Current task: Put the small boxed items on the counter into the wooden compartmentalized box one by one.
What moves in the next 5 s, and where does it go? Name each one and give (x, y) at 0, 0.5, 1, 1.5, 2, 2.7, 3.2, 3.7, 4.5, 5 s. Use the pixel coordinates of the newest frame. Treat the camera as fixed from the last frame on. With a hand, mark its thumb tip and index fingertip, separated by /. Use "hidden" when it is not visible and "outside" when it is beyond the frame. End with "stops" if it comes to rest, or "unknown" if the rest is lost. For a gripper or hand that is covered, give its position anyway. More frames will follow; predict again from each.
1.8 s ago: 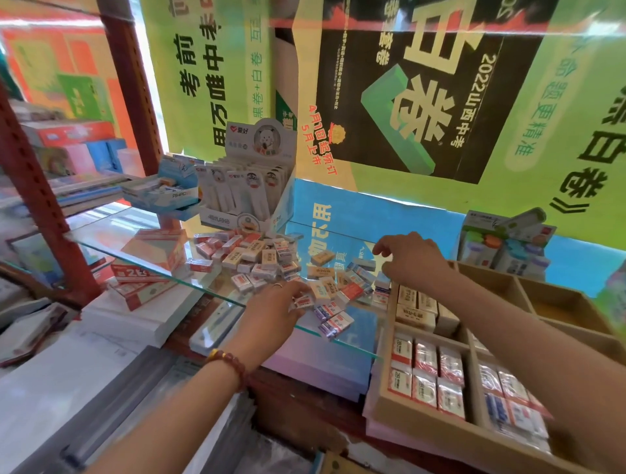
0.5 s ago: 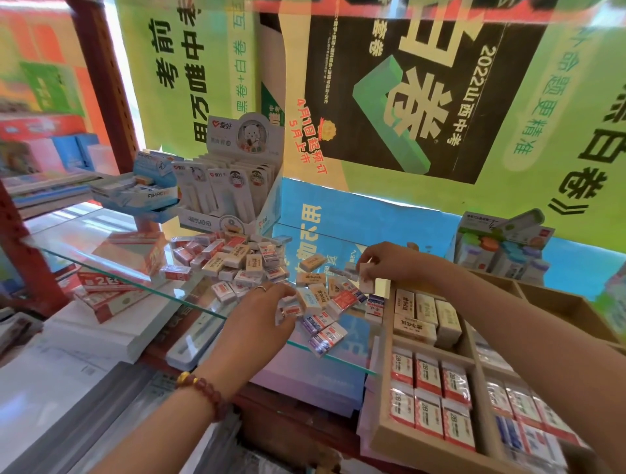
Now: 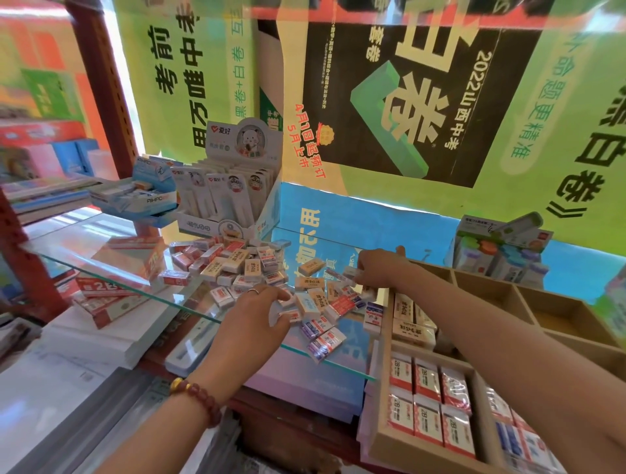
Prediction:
bunch of white wrapped erasers: hidden (278, 291) (230, 289) (244, 293) (243, 290) (230, 287) (196, 289) (184, 291) (199, 285) (203, 282)
left hand: (288, 306)/(290, 287) (284, 281)/(292, 269) (234, 281)/(243, 272) (242, 301)/(259, 285) (241, 302)/(258, 286) (241, 273)/(249, 275) (197, 272)/(209, 279) (182, 277)/(201, 276) (201, 272)/(219, 271) (208, 268)/(224, 268)
right hand: (351, 273)/(361, 269) (280, 297)/(274, 277) (258, 269)/(246, 248) (282, 262)/(271, 252) (280, 280)/(288, 279) (240, 286)/(238, 271) (256, 296)/(240, 268) (246, 281)/(236, 261) (278, 259)/(260, 243) (305, 251)/(290, 260)

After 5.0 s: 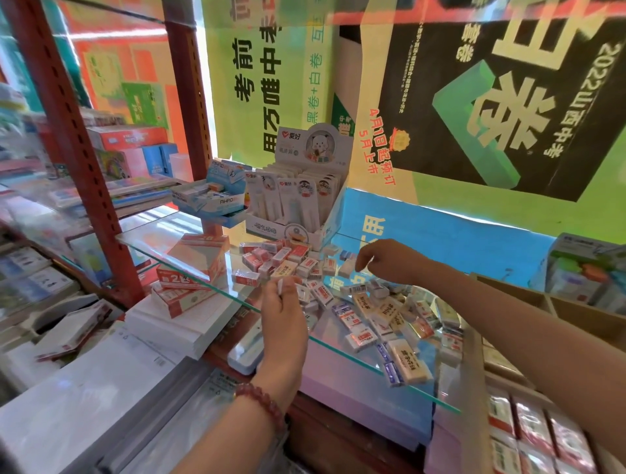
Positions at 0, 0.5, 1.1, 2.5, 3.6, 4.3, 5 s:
bunch of white wrapped erasers: (282, 286) (283, 288) (278, 287) (590, 331) outside outside outside
white wrapped eraser: (348, 266) (347, 271) (349, 271) outside outside outside outside
left hand: (287, 272)/(303, 274) (288, 275)/(303, 276) (283, 275)/(300, 274) (545, 284)/(587, 310) outside outside outside
right hand: (374, 261)/(357, 269) (353, 276)/(342, 255) (365, 278)/(334, 261) outside outside outside outside

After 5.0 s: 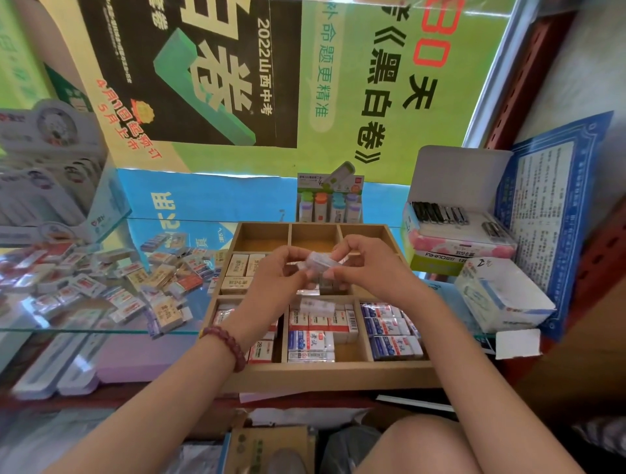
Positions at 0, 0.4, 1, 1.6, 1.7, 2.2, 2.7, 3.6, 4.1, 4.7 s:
bunch of white wrapped erasers: (319, 265) (291, 270) (299, 269) (309, 268) (317, 264) (315, 264) (329, 271) (325, 286) stops
white wrapped eraser: (324, 263) (336, 284) (332, 275) (329, 265) (329, 262) (317, 264) (339, 268) (331, 284) stops
left hand: (315, 266)/(314, 253) (275, 274)/(304, 276) (315, 324)/(314, 306) (323, 267)/(319, 270) (314, 258)/(320, 260) (303, 249)/(315, 236) (324, 278)/(320, 253) (295, 285)/(313, 287) (295, 283)/(313, 288) (305, 282)/(332, 270)
right hand: (322, 273)/(331, 263) (331, 284)/(327, 277) (337, 285)/(327, 288) (315, 276)/(314, 265) (320, 269)/(317, 260) (316, 264)/(324, 256) (339, 272)/(331, 252) (332, 285)/(329, 270) (332, 281)/(341, 281) (336, 278)/(331, 273)

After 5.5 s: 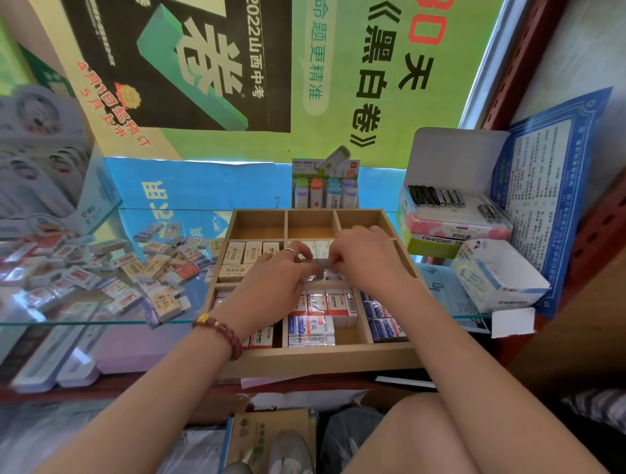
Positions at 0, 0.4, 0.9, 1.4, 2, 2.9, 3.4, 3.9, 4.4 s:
large tan eraser: (164, 301) (164, 301) (164, 301) (164, 301) (169, 297) (177, 291) stops
bunch of white erasers with red labels: hidden hidden hidden (22, 297) (22, 297) hidden hidden (46, 296) outside
left hand: (308, 273)/(328, 265) (302, 273)/(328, 263) (124, 270)/(139, 260) (133, 332)/(111, 309) (161, 308)/(149, 305) (88, 289)/(84, 273) (86, 289)/(78, 278) (78, 287)/(62, 286) (45, 257)/(38, 264)
right hand: (329, 256)/(326, 256) (353, 243)/(347, 245) (260, 244)/(251, 256) (149, 324)/(150, 279) (158, 300)/(164, 285) (165, 290)/(162, 269) (158, 288)/(157, 268) (158, 289)/(157, 272) (150, 278)/(140, 257)

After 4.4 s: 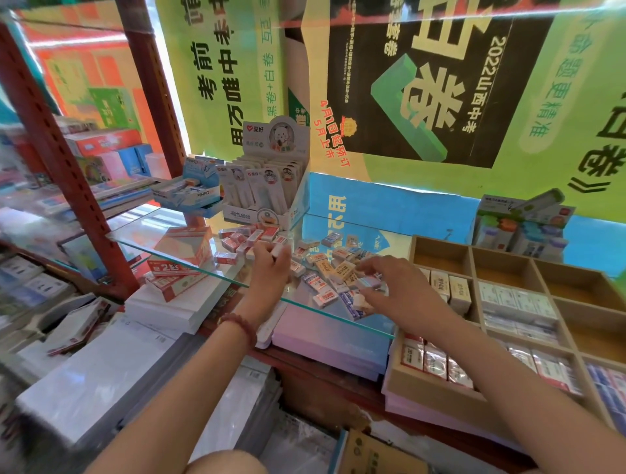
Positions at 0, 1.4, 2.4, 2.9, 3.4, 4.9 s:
bunch of white erasers with red labels: (278, 251) (547, 327) (506, 291) (541, 314) (539, 327) (556, 320)
left hand: (287, 245)/(283, 249) (537, 290)/(545, 292) (494, 290)/(478, 278) (517, 311)/(502, 299) (475, 305)/(502, 315) (526, 318)/(532, 260)
right hand: (359, 283)/(352, 263) (514, 307)/(517, 282) (500, 320)/(503, 308) (517, 312)/(514, 304) (518, 323)/(515, 320) (526, 325)/(518, 312)

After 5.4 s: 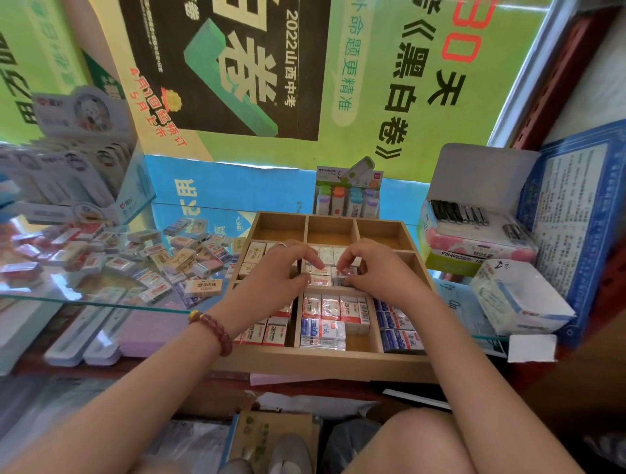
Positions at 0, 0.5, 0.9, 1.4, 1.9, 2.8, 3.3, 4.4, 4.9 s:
white eraser with red label: (120, 265) (120, 265) (120, 265) (109, 265) (97, 265) (103, 250) (272, 274) (299, 282) (299, 281)
white eraser with red label: (149, 279) (149, 279) (149, 279) (149, 279) (149, 279) (199, 252) (345, 280) (342, 276) (347, 277)
left hand: (307, 269)/(325, 264) (225, 267)/(242, 265) (94, 289)/(109, 259) (118, 276)/(115, 274) (107, 266)/(111, 251) (114, 250)/(114, 224) (271, 283)/(281, 263) (299, 291)/(313, 269) (301, 291)/(311, 271)
right hand: (340, 277)/(333, 266) (277, 260)/(268, 245) (202, 278)/(190, 285) (189, 296)/(179, 304) (162, 304)/(142, 278) (169, 261)/(175, 255) (344, 289)/(337, 279) (341, 277)/(338, 276) (354, 277)/(343, 277)

